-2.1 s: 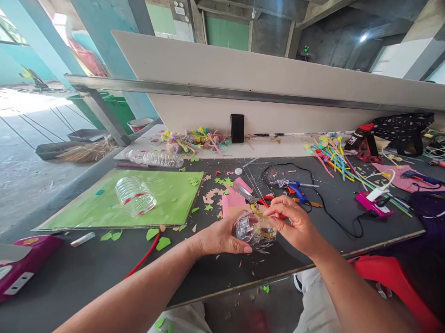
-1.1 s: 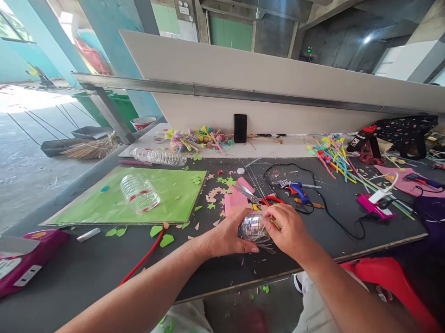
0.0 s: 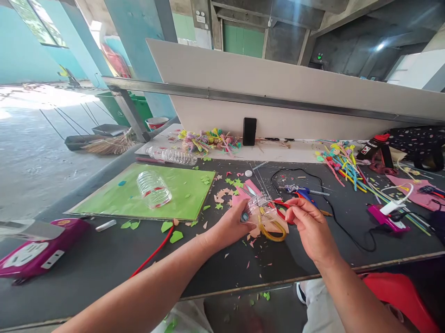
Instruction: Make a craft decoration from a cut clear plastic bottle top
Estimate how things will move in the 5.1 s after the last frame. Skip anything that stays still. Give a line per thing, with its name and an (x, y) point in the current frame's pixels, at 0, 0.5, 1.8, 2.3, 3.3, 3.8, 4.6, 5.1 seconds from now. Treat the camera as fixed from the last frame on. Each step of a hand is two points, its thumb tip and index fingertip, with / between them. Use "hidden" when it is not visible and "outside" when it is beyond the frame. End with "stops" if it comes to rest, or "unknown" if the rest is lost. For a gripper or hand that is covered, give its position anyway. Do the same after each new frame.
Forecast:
cut clear plastic bottle top: (259, 207) (261, 207) (237, 184) (243, 190) (280, 190) (284, 185) (272, 190) (259, 197)
left hand: (253, 226)/(254, 208) (259, 220)/(260, 207) (244, 199)/(240, 185) (248, 209)/(246, 183) (236, 203)/(231, 168) (223, 183)/(227, 165) (252, 212)/(256, 194) (252, 213)/(256, 212)
right hand: (294, 206)/(288, 204) (301, 210)/(303, 210) (320, 201)/(334, 183) (266, 229)/(256, 224) (294, 200)/(281, 196) (294, 198)/(294, 189) (279, 205)/(283, 202) (263, 215)/(272, 212)

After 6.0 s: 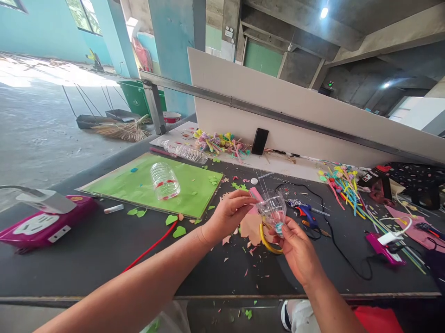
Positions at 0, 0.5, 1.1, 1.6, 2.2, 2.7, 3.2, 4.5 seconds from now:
cut clear plastic bottle top: (273, 213) (268, 225) (272, 218) (271, 215) (277, 212) (272, 217) (272, 215) (270, 225)
left hand: (253, 205)/(260, 204) (259, 216)/(257, 217) (253, 208)/(255, 208) (254, 208)/(249, 208) (264, 218)/(259, 221) (264, 223)/(266, 224) (266, 222)/(265, 210) (256, 219)/(263, 217)
right hand: (282, 223)/(277, 216) (274, 231)/(265, 221) (278, 226)/(271, 217) (277, 224)/(271, 215) (284, 221)/(274, 217) (281, 221)/(267, 226) (274, 228)/(272, 212) (269, 235)/(277, 213)

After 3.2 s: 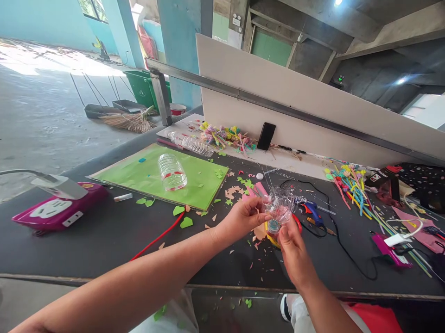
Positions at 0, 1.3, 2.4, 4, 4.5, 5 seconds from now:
cut clear plastic bottle top: (279, 211) (277, 221) (279, 221) (296, 203) (297, 206) (297, 210)
left hand: (274, 218)/(272, 206) (263, 214)/(270, 213) (261, 216)/(257, 219) (284, 202)/(283, 205) (281, 211)/(280, 215) (285, 214)/(282, 208)
right hand: (282, 224)/(279, 208) (275, 230)/(283, 209) (279, 228)/(287, 208) (298, 213)/(295, 201) (305, 210)/(291, 206) (306, 213)/(292, 203)

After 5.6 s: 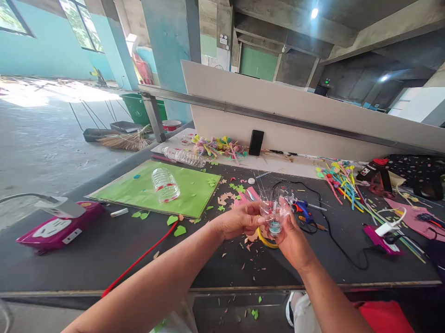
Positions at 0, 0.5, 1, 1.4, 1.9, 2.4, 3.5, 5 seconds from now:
cut clear plastic bottle top: (274, 214) (274, 215) (274, 208) (275, 207) (282, 211) (278, 216) (275, 220) (282, 207)
left hand: (266, 223)/(274, 211) (268, 221)/(270, 219) (272, 217)/(269, 214) (273, 223)/(273, 212) (266, 224)/(264, 222) (260, 208)/(262, 214) (261, 211)/(257, 217) (267, 211)/(266, 213)
right hand: (287, 214)/(281, 198) (286, 212)/(278, 203) (279, 219)/(282, 197) (277, 220)/(287, 197) (279, 220)/(295, 199) (272, 222)/(289, 199) (270, 226)/(284, 201) (285, 219)/(291, 201)

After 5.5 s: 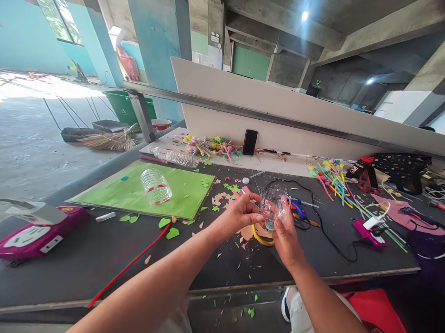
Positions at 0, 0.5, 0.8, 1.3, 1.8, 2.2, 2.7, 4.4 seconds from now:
cut clear plastic bottle top: (272, 209) (269, 213) (268, 210) (276, 212) (272, 217) (273, 218) (273, 218) (282, 220)
left hand: (264, 218)/(264, 202) (268, 223)/(268, 215) (268, 218)/(262, 208) (268, 223)/(267, 205) unknown
right hand: (278, 218)/(283, 197) (277, 219)/(280, 198) (271, 221)/(277, 197) (274, 220)/(281, 197) (267, 226)/(282, 195) (267, 227)/(281, 196) (266, 226)/(280, 197) (272, 235)/(284, 199)

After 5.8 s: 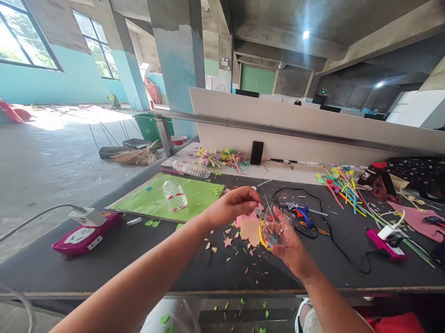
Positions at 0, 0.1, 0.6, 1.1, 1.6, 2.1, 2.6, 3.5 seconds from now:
cut clear plastic bottle top: (276, 231) (276, 230) (274, 230) (268, 241) (265, 222) (271, 225) (274, 222) (274, 221)
left hand: (258, 206)/(259, 204) (257, 205)/(258, 204) (260, 239)/(263, 221) unknown
right hand: (275, 248)/(275, 210) (275, 248)/(275, 210) (276, 247)/(271, 209) (276, 261)/(268, 211) (273, 229)/(273, 208) (268, 232)/(271, 209) (262, 237)/(267, 219) (266, 231)/(268, 224)

